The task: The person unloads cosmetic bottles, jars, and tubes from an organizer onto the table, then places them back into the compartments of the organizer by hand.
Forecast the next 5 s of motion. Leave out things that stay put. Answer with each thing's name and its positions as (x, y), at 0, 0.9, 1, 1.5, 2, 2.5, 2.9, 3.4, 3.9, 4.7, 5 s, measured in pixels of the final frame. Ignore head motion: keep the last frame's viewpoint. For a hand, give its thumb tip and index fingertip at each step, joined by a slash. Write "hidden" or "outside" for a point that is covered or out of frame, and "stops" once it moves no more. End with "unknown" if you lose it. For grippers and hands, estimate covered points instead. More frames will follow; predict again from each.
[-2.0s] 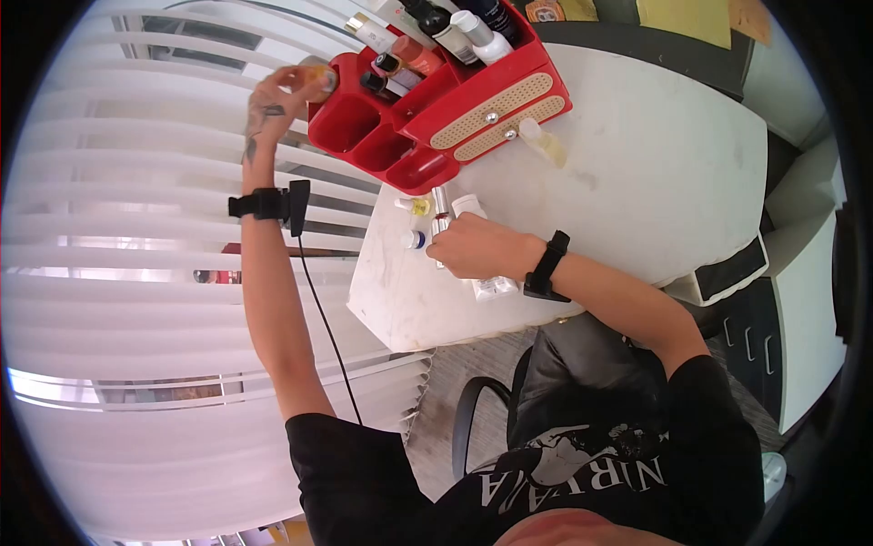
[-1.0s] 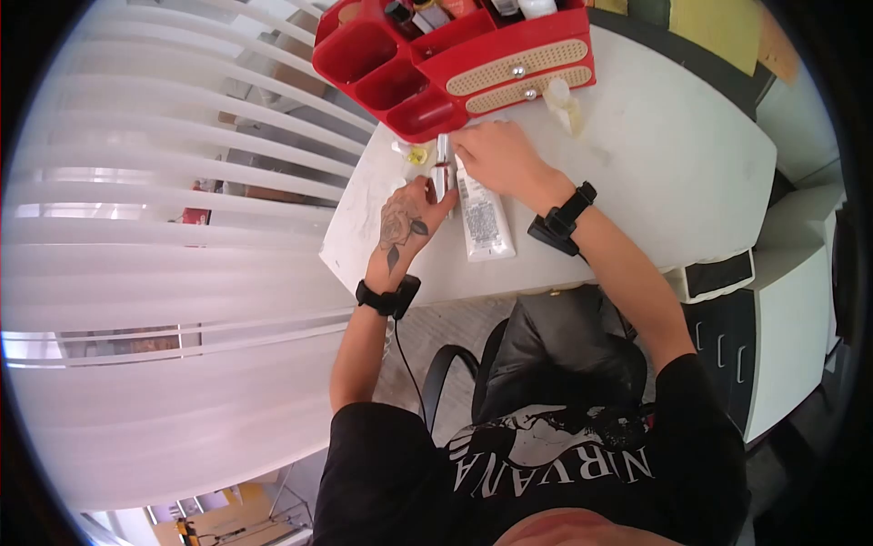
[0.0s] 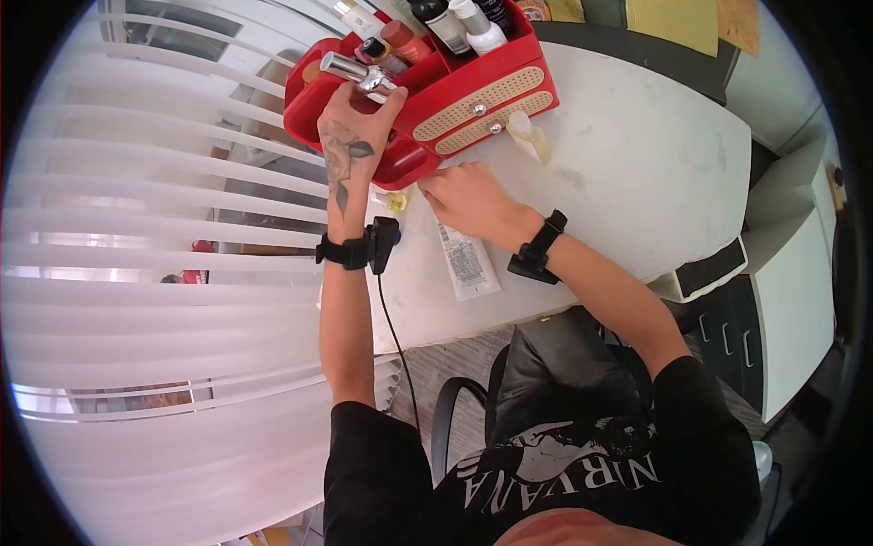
small blue jar with silver lid: hidden (358, 208) (332, 174) (423, 61) (434, 75) stops
small yellow dropper bottle with white top: (393, 201) (393, 201) (393, 201) (393, 201) (393, 201) (393, 201) (375, 195) (380, 175) (389, 171) stops
white tube with white cap: (464, 254) (464, 254) (464, 254) (464, 254) (464, 254) (464, 254) (464, 254) (464, 254) (464, 254) (320, 179) (304, 113)
left hand: (402, 91)/(373, 88) (367, 214)/(348, 201) (354, 180)/(331, 164) (436, 74)/(420, 46) (433, 78)/(425, 61) (378, 213)/(361, 203) (392, 195)/(379, 189) (400, 173)/(383, 166) (380, 186)/(369, 171) (322, 171)/(293, 163) (318, 107)/(270, 112)
right hand: (435, 193)/(439, 193) (437, 189)/(441, 191) (437, 193)/(441, 192) (438, 198)/(442, 200) (439, 199)/(441, 202) (437, 196)/(443, 198) (440, 199)/(444, 197) (440, 196)/(445, 197) (438, 187)/(442, 187) (437, 168)/(440, 173) (439, 167)/(442, 171)

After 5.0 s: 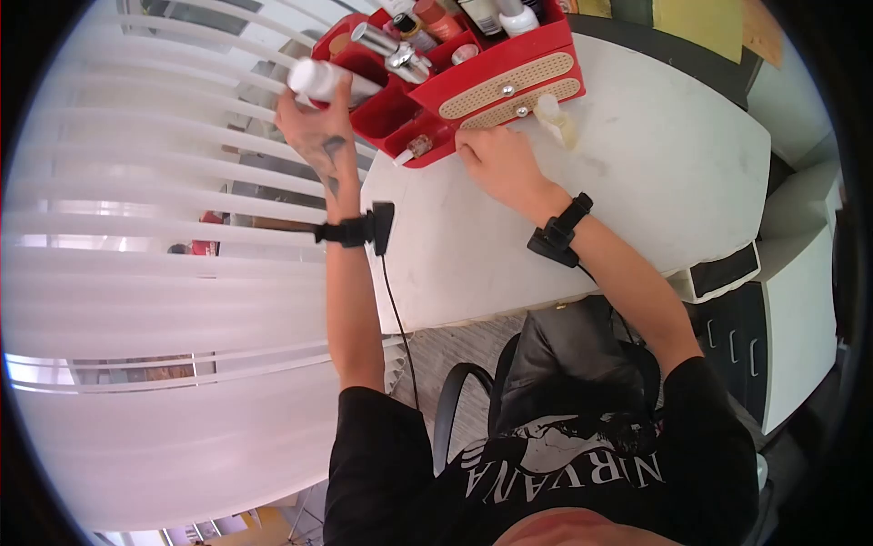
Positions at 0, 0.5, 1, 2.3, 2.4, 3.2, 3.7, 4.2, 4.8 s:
translucent pale yellow bottle: (555, 121) (555, 121) (553, 144) (401, 119) stops
left hand: (346, 76)/(296, 79) (498, 129)/(499, 96) (538, 161)/(538, 140) (386, 132)/(376, 118) (385, 145)/(379, 138) (422, 168)/(422, 195) (404, 168)/(413, 201) (413, 191)/(426, 197) (418, 191)/(431, 195)
right hand: (465, 144)/(468, 148) (458, 163)/(453, 155) (463, 178)/(456, 159) (469, 172)/(472, 175) (470, 172)/(473, 175) (472, 148)/(474, 160) (483, 139)/(487, 149) stops

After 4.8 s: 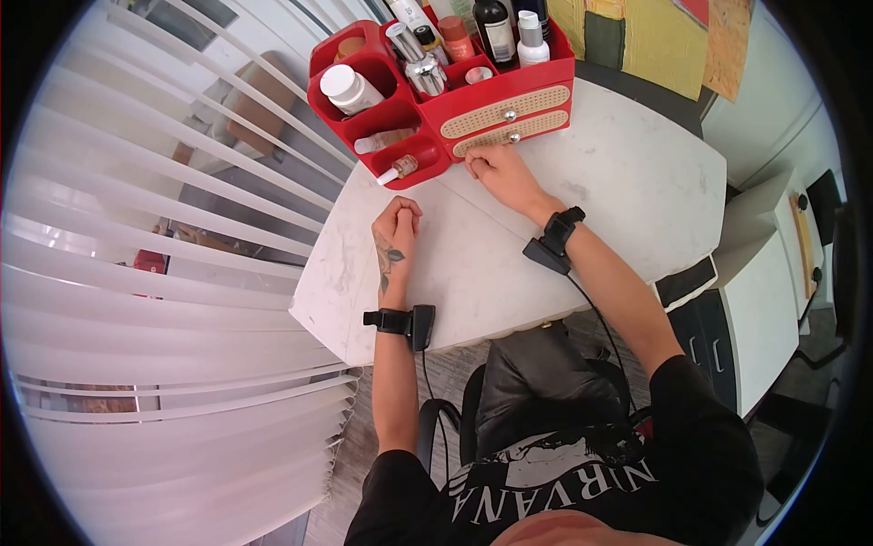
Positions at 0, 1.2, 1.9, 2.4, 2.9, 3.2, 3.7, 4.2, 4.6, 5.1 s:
left hand: (405, 210)/(418, 215) (386, 209)/(396, 209) (422, 214)/(417, 227) (443, 364)/(448, 379) (466, 479)/(475, 481) (477, 476)/(483, 476) (476, 482)/(479, 477) (506, 373)/(508, 383) (503, 162)/(515, 183) (515, 171)/(515, 189)
right hand: (475, 162)/(475, 171) (475, 163)/(474, 172) (473, 166)/(473, 174) (470, 165)/(472, 174) (465, 170)/(464, 178) (464, 172)/(464, 181) (465, 173)/(467, 183) (566, 232)/(569, 245) (526, 174)/(525, 187) (518, 158)/(520, 168)

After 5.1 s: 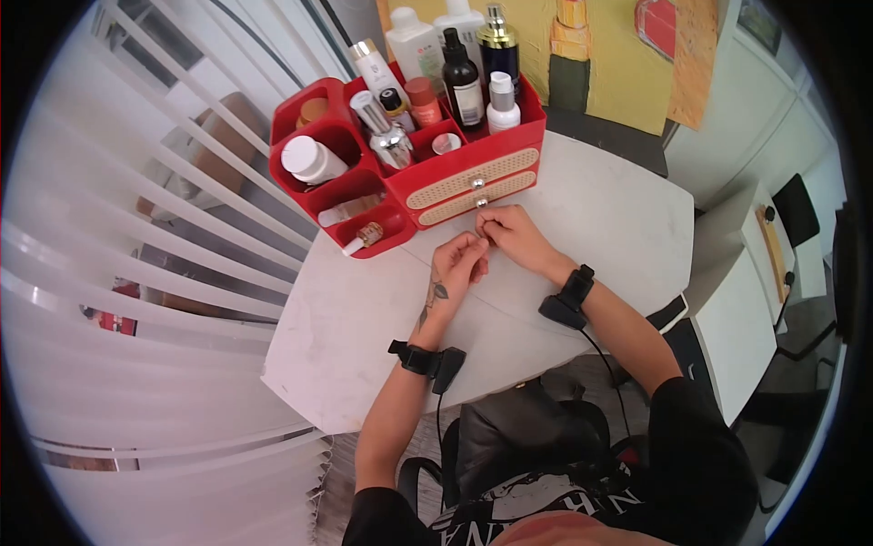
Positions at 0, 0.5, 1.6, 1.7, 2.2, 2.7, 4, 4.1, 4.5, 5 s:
left hand: (485, 240)/(485, 259) (479, 239)/(479, 257) (650, 319)/(655, 263) (651, 309)/(653, 262) (652, 293)/(652, 261) (655, 294)/(653, 260) (656, 288)/(650, 258) (655, 285)/(645, 254) (653, 280)/(641, 247) (664, 276)/(645, 244)
right hand: (487, 225)/(489, 235) (493, 218)/(495, 229) (592, 405)/(595, 409) (587, 408)/(593, 407) (532, 401)/(532, 406) (508, 405)/(507, 411) (533, 387)/(533, 392) (544, 383)/(544, 388) (559, 389)/(559, 394) (574, 394)/(573, 400)

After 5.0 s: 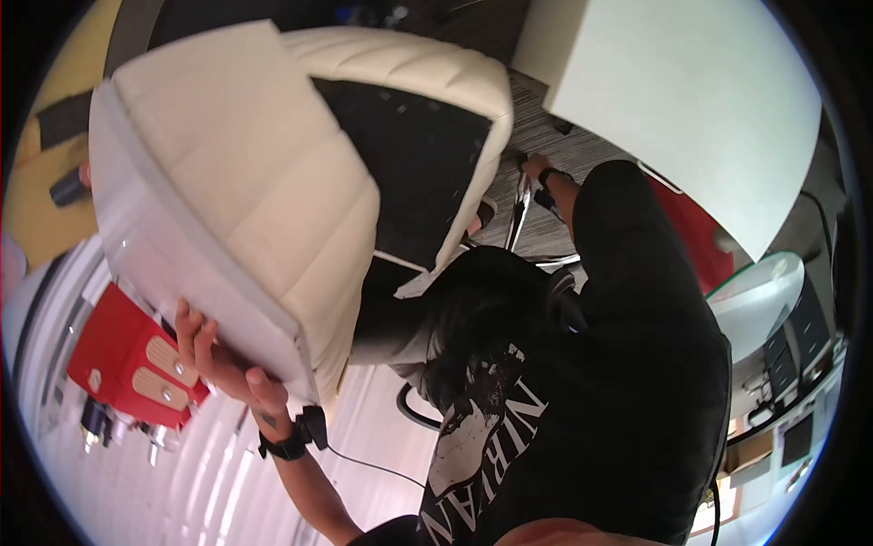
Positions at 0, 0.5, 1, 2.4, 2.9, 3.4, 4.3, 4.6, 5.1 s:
left hand: (254, 376)/(205, 318) (250, 372)/(201, 315) (258, 361)/(200, 312) (283, 395)/(232, 373) (317, 418)/(270, 407) (320, 424)/(275, 408) (311, 429)/(273, 416) unknown
right hand: (521, 168)/(526, 171) (584, 203)/(588, 205) (621, 218)/(613, 225) (602, 330)/(594, 325) (529, 394)/(526, 384) unknown

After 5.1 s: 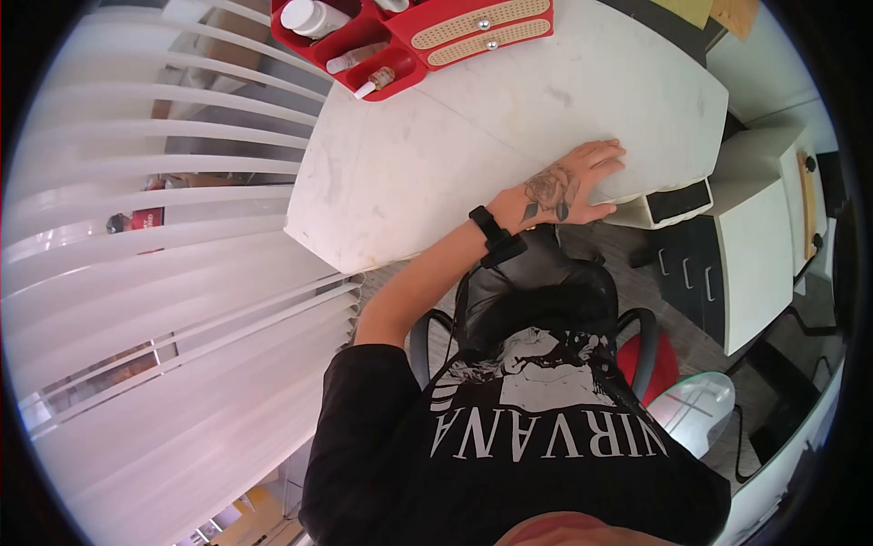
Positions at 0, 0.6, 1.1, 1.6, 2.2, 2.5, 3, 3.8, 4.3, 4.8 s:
left hand: (610, 207)/(622, 170) (608, 204)/(613, 170) (591, 163)/(602, 165) (589, 166)/(601, 168) (592, 167)/(602, 174) stops

